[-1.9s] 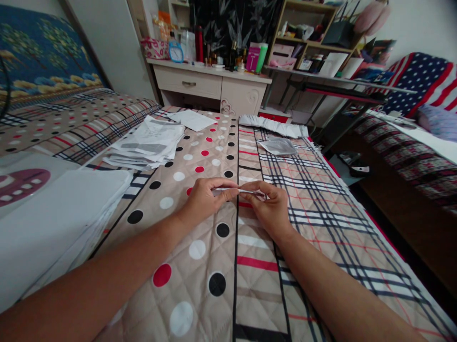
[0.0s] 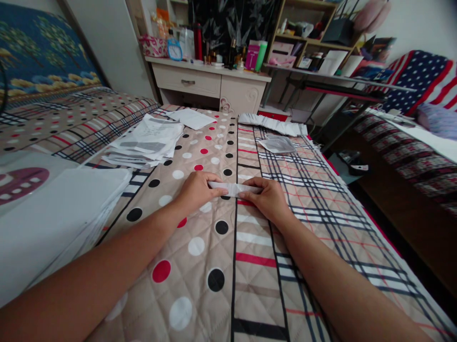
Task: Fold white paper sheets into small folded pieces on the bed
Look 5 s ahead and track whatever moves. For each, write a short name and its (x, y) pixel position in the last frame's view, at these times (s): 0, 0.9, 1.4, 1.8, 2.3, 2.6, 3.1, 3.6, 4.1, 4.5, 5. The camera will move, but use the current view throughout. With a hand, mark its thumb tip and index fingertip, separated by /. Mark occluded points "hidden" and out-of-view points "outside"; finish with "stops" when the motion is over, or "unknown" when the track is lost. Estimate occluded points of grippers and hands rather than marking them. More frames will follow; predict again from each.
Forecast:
small folded white paper: (235, 189) (236, 186) (235, 187) (236, 190) (238, 190) (238, 190) (239, 190) (233, 193) (238, 189) (245, 163) (239, 164)
left hand: (228, 192)/(225, 186) (226, 185)/(226, 186) (226, 184)/(220, 187) (223, 184)/(217, 181) (230, 189)/(234, 190) (223, 189)/(232, 183) (231, 197)/(236, 196) (215, 209)/(220, 201) (228, 192)/(226, 179) (239, 167)/(237, 166) (233, 172)/(235, 166)
right hand: (239, 193)/(240, 189) (246, 189)/(247, 188) (245, 188)/(257, 190) (249, 187)/(260, 183) (251, 191)/(246, 191) (233, 184)/(229, 178) (247, 181)/(243, 179) (259, 183)/(252, 182) (242, 199)/(248, 183) (242, 169)/(247, 170) (244, 164)/(244, 169)

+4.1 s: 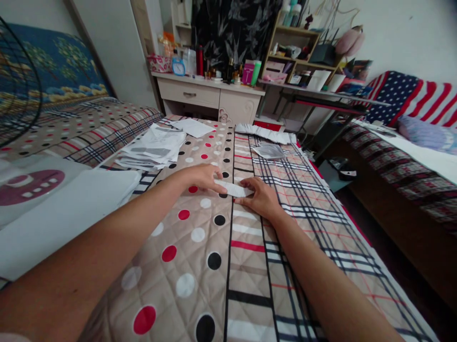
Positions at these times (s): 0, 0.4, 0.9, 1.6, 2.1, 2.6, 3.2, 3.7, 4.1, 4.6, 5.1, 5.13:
small folded white paper: (233, 189) (239, 167) (235, 169) (237, 163) (238, 172) (236, 172) (235, 171) (257, 159) (265, 155) (270, 154) stops
left hand: (225, 191)/(223, 181) (234, 171)/(233, 169) (229, 175)/(231, 170) (222, 166)/(232, 161) (227, 171)/(232, 174) (226, 170)/(231, 170) (220, 165)/(224, 159) (223, 162)/(227, 158) stops
right hand: (237, 197)/(242, 184) (236, 172)/(241, 173) (239, 168)/(239, 172) (248, 164)/(246, 161) (249, 166)/(254, 169) (246, 170)/(245, 168) (248, 171)/(246, 171) (272, 157)/(272, 159) (277, 154)/(277, 156) (283, 153)/(283, 155) (259, 163)/(259, 156) (253, 165)/(253, 159)

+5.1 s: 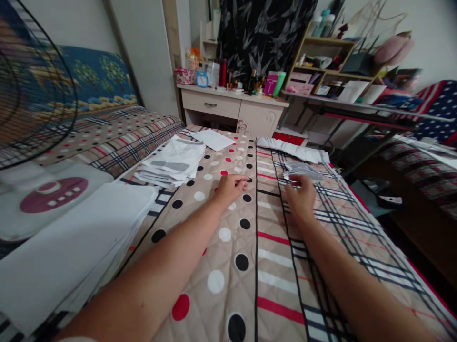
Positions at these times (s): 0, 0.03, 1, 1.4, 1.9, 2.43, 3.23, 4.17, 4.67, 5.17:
white paper sheet: (79, 237) (79, 237) (79, 237) (79, 237) (79, 237) (81, 253) (83, 254) (193, 236) (193, 232) (226, 219)
left hand: (244, 182)/(250, 179) (243, 181)/(250, 178) (146, 207)/(137, 192) (147, 214)/(131, 207) (134, 212)/(131, 213) (149, 208)/(134, 212) (143, 208)/(137, 207) unknown
right hand: (288, 186)/(288, 178) (280, 189)/(280, 181) (255, 198)/(249, 197) (255, 198)/(250, 197) (255, 198)/(250, 196) (255, 198)/(250, 197) (255, 198)/(250, 196) (254, 198)/(250, 195) (255, 198)/(250, 196) (255, 204)/(247, 191)

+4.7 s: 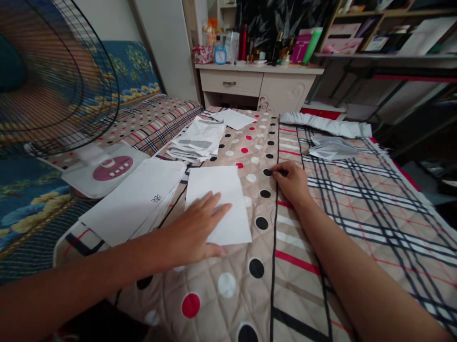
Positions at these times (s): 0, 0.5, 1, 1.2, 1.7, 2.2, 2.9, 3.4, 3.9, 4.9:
white paper sheet: (218, 201) (247, 193) (275, 208) (272, 225) (289, 158) (266, 171) (263, 174) (262, 146) (261, 170) (265, 165)
left hand: (229, 251)/(236, 209) (250, 222)/(258, 223) (280, 242)/(284, 234) (241, 280)/(281, 229) (266, 141)/(273, 145) (262, 181)/(269, 180) (256, 178)/(254, 168) (250, 140)/(246, 136) (250, 155)/(242, 140) (257, 160)/(249, 164)
right hand: (276, 172)/(271, 171) (277, 177)/(269, 164) (282, 224)/(270, 208) (289, 228)/(276, 212) (312, 154)/(306, 143) (287, 186)/(281, 182) (278, 173)/(290, 163) (295, 150)/(300, 142) (288, 159)/(284, 151) (286, 167)/(294, 174)

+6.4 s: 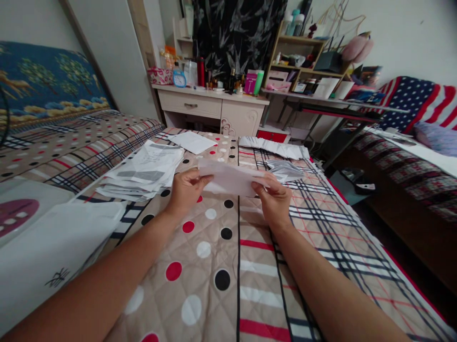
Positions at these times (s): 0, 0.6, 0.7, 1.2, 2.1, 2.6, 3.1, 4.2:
white paper sheet: (229, 179) (228, 185) (227, 187) (227, 191) stops
left hand: (213, 179)/(214, 178) (212, 185)/(210, 192) (212, 185)/(208, 193) (210, 179)/(208, 182) stops
right hand: (253, 184)/(251, 182) (246, 190)/(245, 197) (250, 186)/(248, 198) (248, 187)/(256, 196) (254, 184)/(259, 191) stops

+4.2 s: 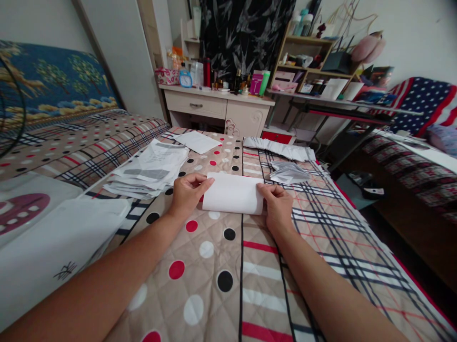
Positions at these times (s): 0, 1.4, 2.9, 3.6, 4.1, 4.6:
white paper sheet: (233, 194) (233, 193) (241, 210) (241, 206) (225, 210) (223, 205)
left hand: (214, 180)/(210, 183) (214, 181)/(202, 170) (240, 198)/(230, 191) (222, 197)/(224, 189) (221, 200)/(221, 194) (249, 211)/(255, 189)
right hand: (259, 185)/(264, 192) (261, 184)/(263, 185) (254, 198)/(255, 201) (222, 173)/(223, 165) (226, 189)/(237, 176) (251, 202)/(253, 184)

